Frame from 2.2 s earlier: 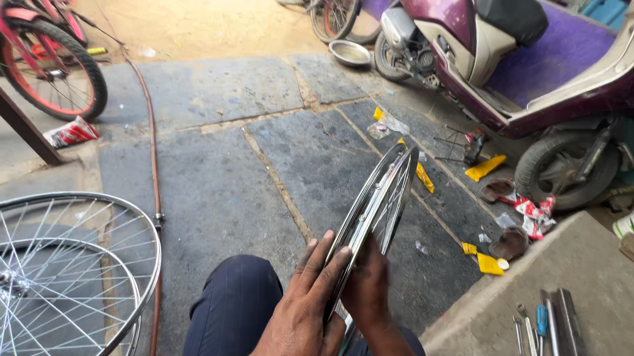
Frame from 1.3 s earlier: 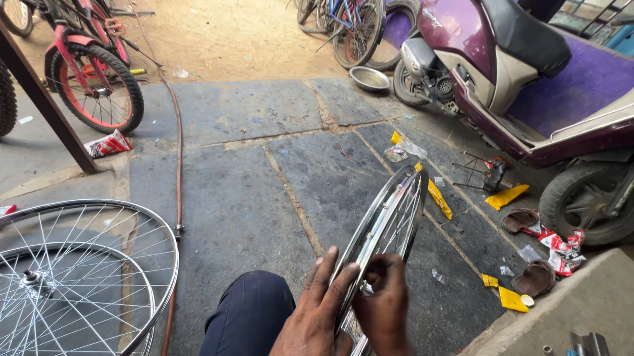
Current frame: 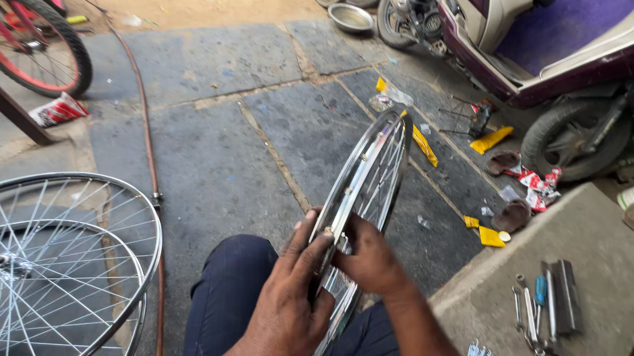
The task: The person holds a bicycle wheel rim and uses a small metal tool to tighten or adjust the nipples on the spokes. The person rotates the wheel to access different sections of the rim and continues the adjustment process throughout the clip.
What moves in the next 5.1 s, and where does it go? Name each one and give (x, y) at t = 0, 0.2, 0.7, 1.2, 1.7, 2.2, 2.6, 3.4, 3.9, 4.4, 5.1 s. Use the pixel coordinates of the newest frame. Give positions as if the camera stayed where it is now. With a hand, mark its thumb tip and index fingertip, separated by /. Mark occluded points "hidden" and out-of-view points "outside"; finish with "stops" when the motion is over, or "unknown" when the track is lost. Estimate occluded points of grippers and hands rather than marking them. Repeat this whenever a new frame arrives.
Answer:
chrome spoked bicycle wheel: (361, 210) (364, 209) (368, 208) (367, 202) (369, 202) (368, 199) (361, 203) (366, 201) (362, 206) (361, 198) (361, 207)
left hand: (317, 293)/(325, 236) (319, 295)/(326, 236) (320, 300)/(327, 239) (323, 296)/(330, 239) (321, 301)/(329, 239) (321, 298)/(301, 229) (314, 300)/(296, 230) (320, 300)/(303, 230) (317, 305)/(301, 230) stops
right hand: (329, 238)/(323, 215) (334, 231)/(337, 213) (322, 231)/(334, 203) (328, 231)/(341, 216) (325, 232)/(331, 207) (334, 230)/(340, 216) (331, 243)/(341, 203) (332, 237)/(343, 216) (315, 237)/(317, 217) (328, 230)/(339, 219) (312, 236)/(311, 218)

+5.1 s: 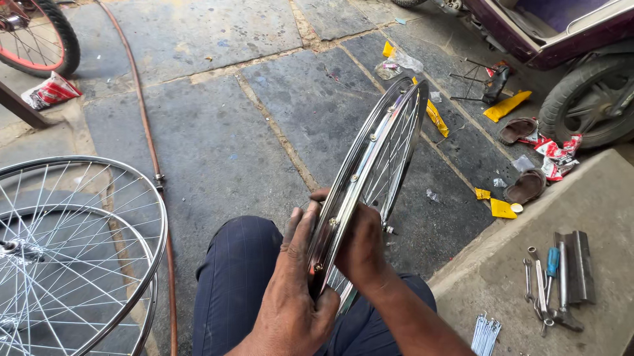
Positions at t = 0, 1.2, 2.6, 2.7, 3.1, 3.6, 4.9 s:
small metal spoke key: hidden (347, 241) hidden hidden (359, 232) hidden (356, 235)
left hand: (320, 287)/(301, 213) (320, 284)/(300, 212) (314, 300)/(314, 252) (318, 296)/(319, 244) (325, 281)/(332, 219) (345, 310)/(348, 258) (245, 210)/(242, 160)
right hand: (317, 218)/(316, 200) (327, 227)/(335, 218) (345, 239)/(349, 228) (343, 236)/(340, 226) (341, 223)/(355, 207) (335, 229)/(350, 213) (350, 224)/(357, 214)

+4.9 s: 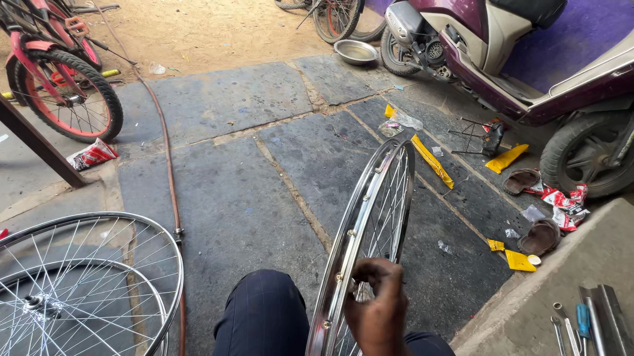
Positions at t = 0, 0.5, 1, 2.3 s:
left hand: (257, 266)/(255, 218) (334, 332)/(297, 263) (330, 321)/(332, 276) (331, 334)/(332, 276)
right hand: (356, 279)/(363, 269) (340, 286)/(354, 272) (339, 279)/(355, 267) (337, 270)/(357, 260)

